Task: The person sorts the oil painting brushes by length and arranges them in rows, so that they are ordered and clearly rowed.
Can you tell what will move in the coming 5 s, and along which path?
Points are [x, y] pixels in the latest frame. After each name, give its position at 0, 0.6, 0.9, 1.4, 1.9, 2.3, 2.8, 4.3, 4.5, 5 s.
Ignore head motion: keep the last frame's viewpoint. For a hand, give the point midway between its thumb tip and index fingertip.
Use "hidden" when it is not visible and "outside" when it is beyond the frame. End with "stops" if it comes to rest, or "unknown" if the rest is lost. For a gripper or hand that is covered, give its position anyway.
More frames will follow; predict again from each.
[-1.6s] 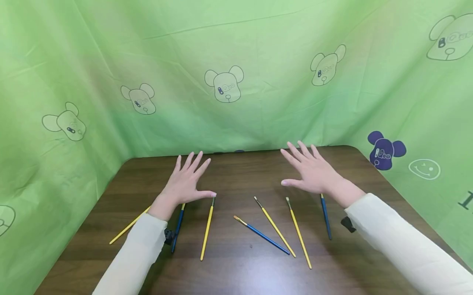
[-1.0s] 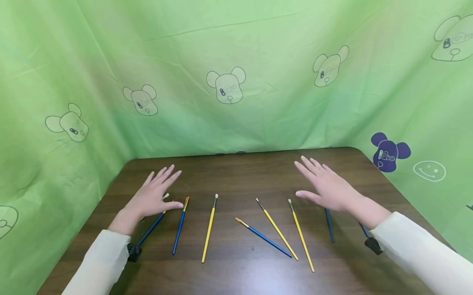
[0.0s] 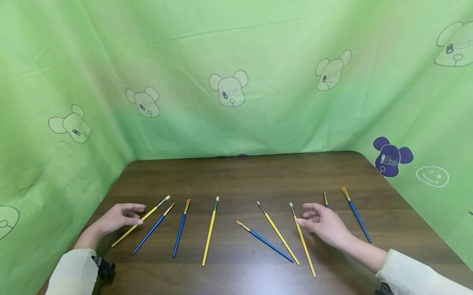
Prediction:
long yellow paintbrush: [141, 220] [141, 221] [141, 221] [141, 221] [141, 221] [141, 220] [142, 220] [142, 217] [143, 214] [163, 202]
long yellow paintbrush: [302, 239] [302, 239] [303, 239] [305, 240] [306, 238] [306, 238] [306, 238] [310, 233] [309, 227] [308, 210]
left hand: [157, 214] [161, 217] [161, 217] [162, 218] [161, 217] [160, 217] [160, 217] [159, 215] [161, 209] [180, 195]
right hand: [312, 213] [309, 223] [307, 223] [308, 227] [310, 227] [311, 227] [313, 227] [316, 217] [316, 212] [314, 196]

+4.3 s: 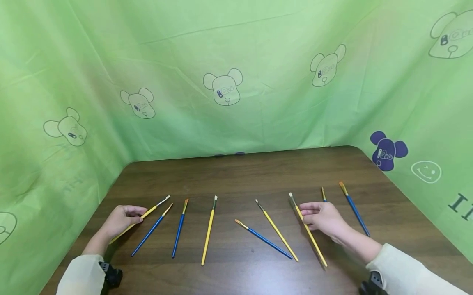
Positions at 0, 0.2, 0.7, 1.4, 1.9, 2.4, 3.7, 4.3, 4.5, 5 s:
long yellow paintbrush: [140, 219] [141, 215] [160, 204] [208, 192] [228, 181] [236, 176] [243, 177] stops
long yellow paintbrush: [307, 229] [307, 224] [305, 207] [289, 190] [281, 181] [272, 175] [265, 176] stops
left hand: [157, 216] [159, 210] [178, 196] [224, 185] [242, 174] [250, 170] [257, 172] stops
right hand: [314, 214] [313, 209] [311, 193] [296, 178] [287, 170] [281, 166] [275, 168] [274, 171] stops

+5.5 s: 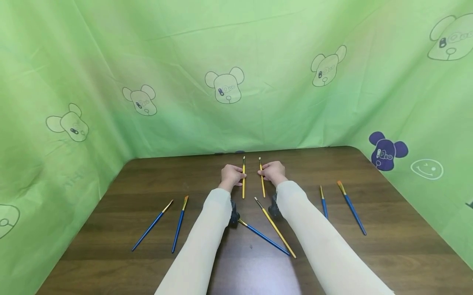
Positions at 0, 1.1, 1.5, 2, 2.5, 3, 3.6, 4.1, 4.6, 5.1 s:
left hand: [257, 173] [258, 173] [258, 172] [260, 173] [260, 172] [245, 186] [228, 208] [222, 214] [225, 215] [225, 217]
right hand: [272, 170] [272, 170] [272, 170] [273, 168] [273, 169] [277, 186] [281, 204] [279, 217] stops

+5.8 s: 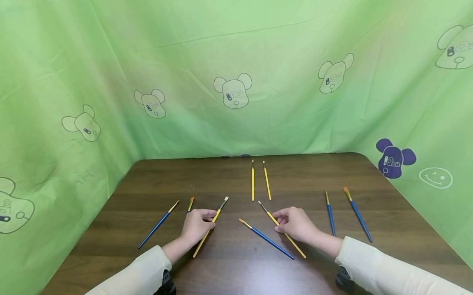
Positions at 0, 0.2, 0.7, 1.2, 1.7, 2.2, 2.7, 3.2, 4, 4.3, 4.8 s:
long yellow paintbrush: [210, 227] [210, 227] [210, 225] [212, 219] [217, 210] [222, 200] [227, 187] [230, 181] stops
long yellow paintbrush: [282, 229] [282, 229] [283, 227] [282, 219] [284, 207] [287, 192] [286, 180] [282, 177] stops
left hand: [228, 219] [227, 219] [226, 217] [228, 209] [231, 200] [236, 191] [240, 179] [243, 175] [245, 175] stops
right hand: [286, 224] [287, 223] [289, 222] [288, 214] [290, 201] [295, 186] [295, 175] [293, 172] [291, 175] stops

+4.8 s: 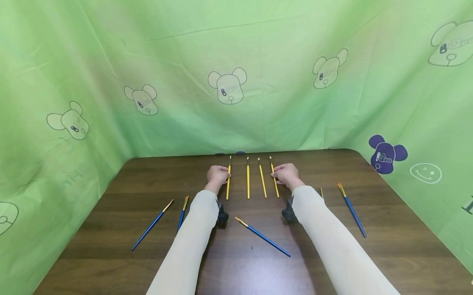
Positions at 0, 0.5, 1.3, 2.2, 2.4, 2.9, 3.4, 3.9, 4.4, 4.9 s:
left hand: [242, 173] [243, 174] [244, 174] [243, 174] [244, 174] [243, 171] [237, 174] [224, 190] [200, 201] [194, 212]
right hand: [285, 173] [286, 173] [285, 173] [284, 173] [284, 173] [285, 172] [285, 174] [282, 187] [277, 212] [270, 227]

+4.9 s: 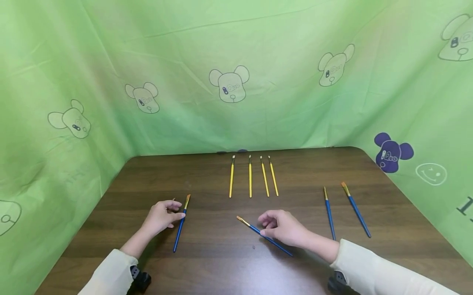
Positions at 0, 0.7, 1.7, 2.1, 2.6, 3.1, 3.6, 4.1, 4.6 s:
short blue paintbrush: [181, 224] [182, 224] [180, 226] [179, 223] [191, 221] [214, 226] [234, 234] [245, 234] [247, 235]
short blue paintbrush: [265, 236] [264, 235] [266, 233] [267, 232] [271, 225] [276, 225] [276, 229] stops
left hand: [196, 211] [199, 213] [198, 215] [198, 214] [212, 215] [234, 219] [254, 226] [262, 225] [263, 226]
right hand: [272, 228] [270, 233] [272, 233] [273, 231] [277, 222] [283, 220] [284, 223] stops

